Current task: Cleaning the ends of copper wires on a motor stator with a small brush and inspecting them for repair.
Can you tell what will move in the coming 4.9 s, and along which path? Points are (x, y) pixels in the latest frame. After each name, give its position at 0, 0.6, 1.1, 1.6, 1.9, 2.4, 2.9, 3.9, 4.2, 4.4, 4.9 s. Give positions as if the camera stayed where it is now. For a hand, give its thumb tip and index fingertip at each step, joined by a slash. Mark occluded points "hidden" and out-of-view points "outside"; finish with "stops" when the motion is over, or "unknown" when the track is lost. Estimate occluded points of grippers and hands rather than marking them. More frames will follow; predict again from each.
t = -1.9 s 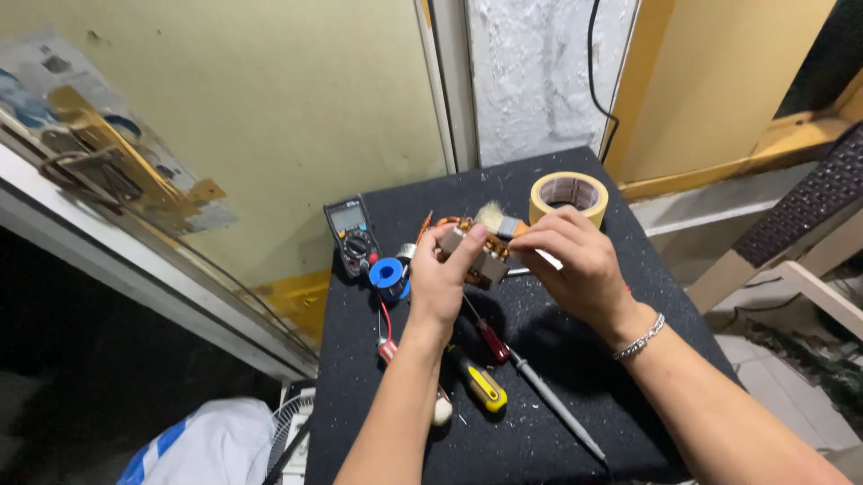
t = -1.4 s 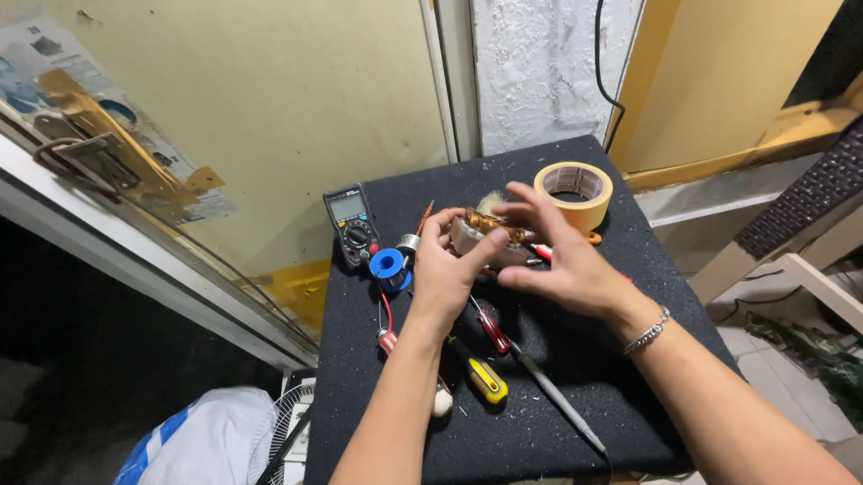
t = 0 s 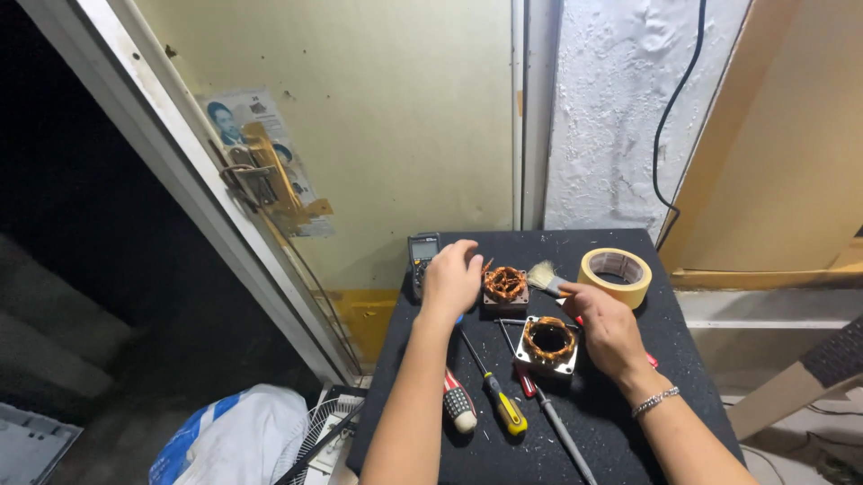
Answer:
metal rotor with wire-wrapped shaft: (487, 267) (475, 294) (486, 233) (518, 269) (519, 257) (542, 241) (532, 264) (531, 262) (530, 265) (525, 264) (512, 260)
thin copper wire strand: hidden hidden hidden (531, 245) (533, 246) (543, 255) (548, 269) (543, 258) (549, 260) (548, 258) (533, 251)
left hand: (477, 257)/(476, 247) (483, 272)/(477, 275) (487, 218)/(480, 225) (523, 234)/(536, 239) (529, 240)/(530, 241) (543, 264)/(535, 260) (543, 278)/(548, 265) (549, 287)/(543, 266) (547, 281)/(544, 264) (540, 275)/(540, 259) (526, 270)/(527, 244)
right hand: (580, 294)/(559, 283) (566, 295)/(552, 290) (558, 296)/(548, 290) (560, 257)/(547, 247) (546, 254)/(545, 241) (546, 260)/(540, 247) (550, 267)/(545, 264) (546, 263)/(546, 259) (561, 263)/(554, 270) (566, 256)/(552, 271) (557, 260)/(546, 259)

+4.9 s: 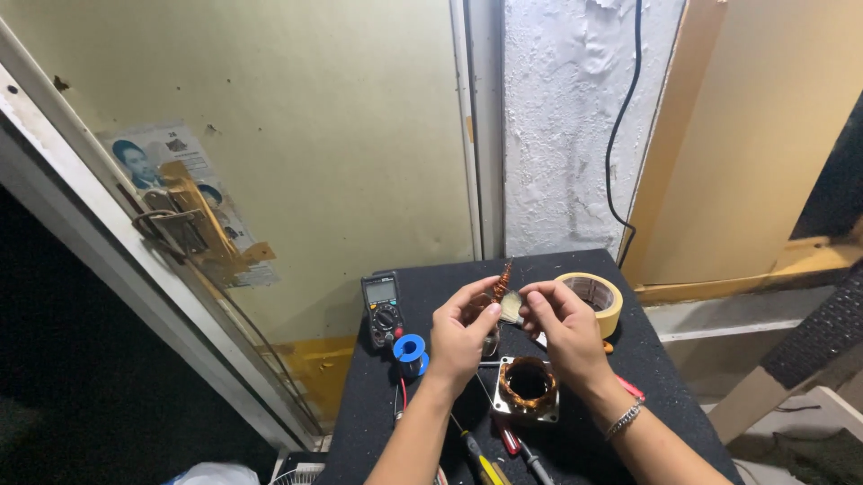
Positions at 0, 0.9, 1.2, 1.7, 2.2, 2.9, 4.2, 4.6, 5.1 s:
metal rotor with wire-wrapped shaft: (495, 307) (492, 316) (496, 315) (500, 314) (497, 320) (497, 339) (476, 341) (468, 351) (478, 355)
thin copper wire strand: (506, 286) (513, 300) (523, 295) (534, 294) (547, 294) (566, 297) (488, 316) (497, 312) (532, 297)
left hand: (501, 308)/(498, 279) (513, 315)/(495, 306) (518, 317)/(510, 316) (521, 319)/(511, 317) (521, 325)/(515, 322) (516, 345)/(507, 337) (493, 331)/(488, 329) (488, 338)/(493, 320) (507, 343)/(503, 333)
right hand: (533, 294)/(521, 293) (539, 293)/(529, 300) (552, 285)/(542, 292) (574, 274)/(563, 278) (594, 268)/(585, 273) (645, 261)/(635, 261) (510, 339)/(484, 305) (521, 313)/(515, 315) (567, 275)/(569, 293)

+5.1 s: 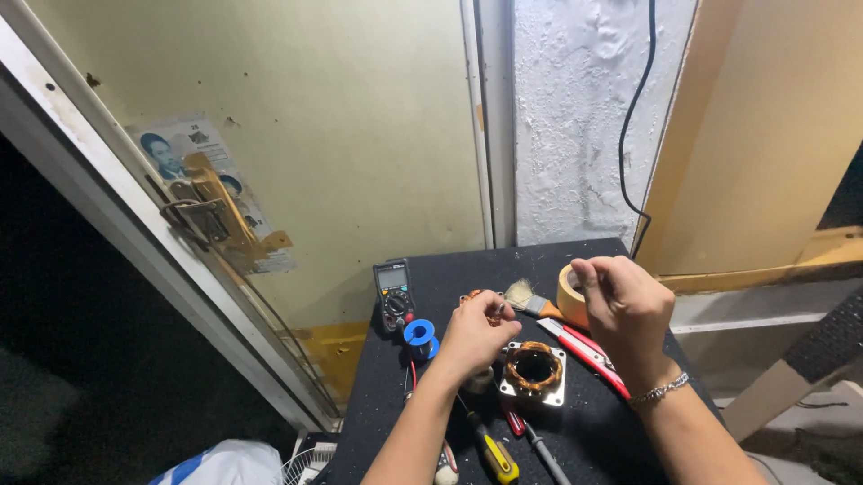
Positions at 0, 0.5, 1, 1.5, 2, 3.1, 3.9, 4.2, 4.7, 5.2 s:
thin copper wire strand: (542, 283) (586, 278) (577, 271) (504, 302) (538, 286) (598, 270) (507, 300) (501, 302) (532, 282) (559, 273)
left hand: (517, 328)/(513, 319) (525, 337)/(525, 344) (505, 314)/(494, 315) (513, 327)/(508, 316) (519, 341)/(511, 328) (496, 329)/(492, 325) (504, 320)/(504, 314) (501, 320)/(500, 313) (505, 331)/(500, 321) (510, 322)/(502, 321)
right hand: (577, 261)/(579, 279) (659, 233)/(655, 249) (660, 236)/(658, 251) (519, 307)/(505, 297) (561, 264)/(559, 269) (696, 236)/(690, 244) (518, 310)/(520, 312) (515, 317)/(518, 314) (566, 272)/(547, 266) (617, 247)/(607, 247)

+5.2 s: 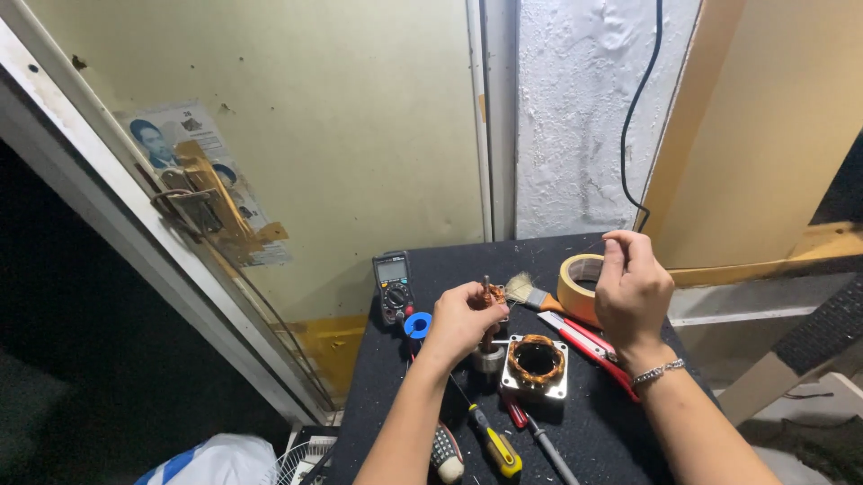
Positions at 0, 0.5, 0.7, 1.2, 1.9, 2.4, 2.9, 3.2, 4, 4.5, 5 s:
metal rotor with wire-wrapped shaft: (487, 326) (479, 323) (477, 322) (470, 322) (474, 323) (470, 318) (471, 326) (470, 326) (473, 323) (468, 327) (482, 324)
thin copper wire strand: (560, 265) (577, 259) (575, 258) (573, 259) (569, 262) (540, 279) (571, 268) (573, 272) (568, 271) (553, 256) (520, 272)
left hand: (509, 314)/(502, 313) (498, 310)/(497, 300) (496, 304)/(486, 300) (488, 296)/(483, 292) (486, 274)/(495, 275) (481, 282)/(480, 272) (487, 287)/(473, 293) (492, 285)/(492, 289) (477, 289)/(480, 283) (469, 281)/(463, 282) (484, 278)/(497, 278)
right hand: (617, 239)/(608, 240) (648, 234)/(638, 234) (654, 235)/(642, 233) (667, 236)/(657, 233) (634, 253)/(637, 220) (584, 245)/(573, 251) (650, 242)/(666, 236) (669, 246)/(686, 242) (680, 262)/(707, 257) (672, 265)/(702, 250) (569, 277)/(556, 217)

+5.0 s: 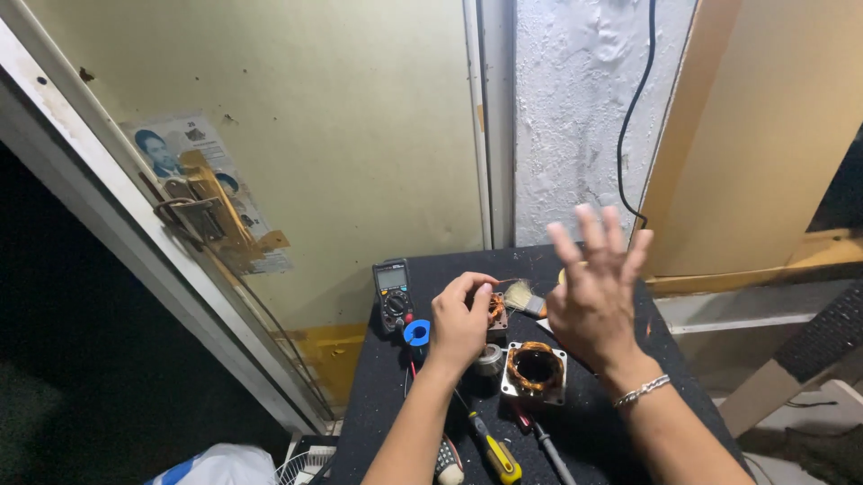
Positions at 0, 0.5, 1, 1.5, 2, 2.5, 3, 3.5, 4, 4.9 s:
metal rotor with wire-wrapped shaft: (480, 331) (489, 333) (491, 335) (484, 329) (488, 331) (482, 318) (487, 315) (498, 332) (497, 330) (496, 319)
thin copper wire strand: (518, 280) (519, 285) (545, 278) (556, 269) (577, 269) (598, 272) (484, 295) (521, 307) (550, 285) (508, 303)
left hand: (483, 286)/(495, 286) (501, 306)/(506, 291) (509, 308)/(507, 306) (509, 311)/(499, 307) (509, 338)/(499, 327) (501, 314)/(487, 319) (495, 309)/(499, 312) (519, 345)/(508, 338) (514, 344)/(511, 336) (508, 322)/(509, 318)
right hand: (567, 285)/(553, 225) (532, 276)/(527, 277) (584, 253)/(579, 257) (601, 249)/(594, 252) (658, 239)/(651, 239) (691, 241)/(683, 245) (509, 323)/(483, 296) (527, 295)/(535, 299) (576, 254)/(579, 264) (525, 328)/(494, 279)

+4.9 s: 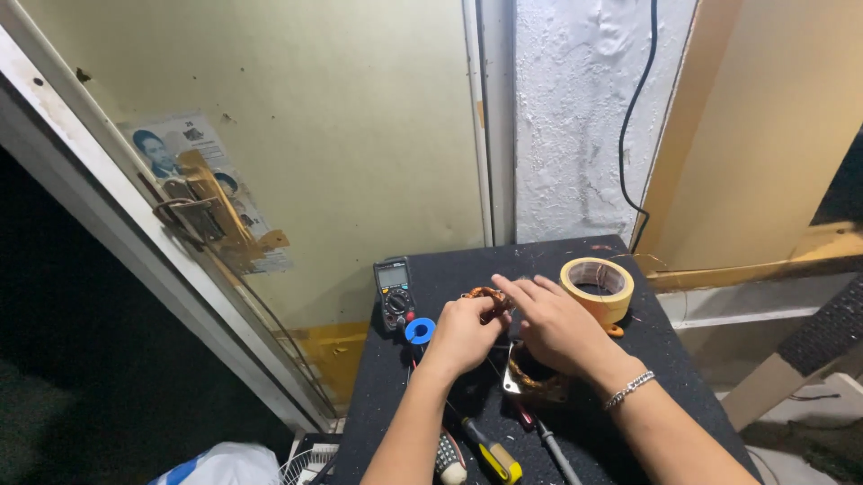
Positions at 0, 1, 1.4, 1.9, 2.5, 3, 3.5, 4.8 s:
thin copper wire strand: (508, 299) (583, 272) (510, 302) (525, 304) (551, 282) (563, 269) (507, 300) (549, 278)
left hand: (508, 318)/(509, 315) (511, 336)/(511, 319) (505, 327)/(508, 318) (509, 342)/(516, 330) (498, 331)/(498, 326) (504, 313)/(504, 313) (505, 323)/(499, 321) (512, 321)/(510, 318)
right hand: (525, 324)/(493, 275) (652, 236)/(651, 237) (535, 317)/(498, 285) (532, 298)/(521, 298) (597, 256)/(585, 254) (608, 268)/(604, 246) (514, 306)/(514, 301) (581, 255)/(581, 257)

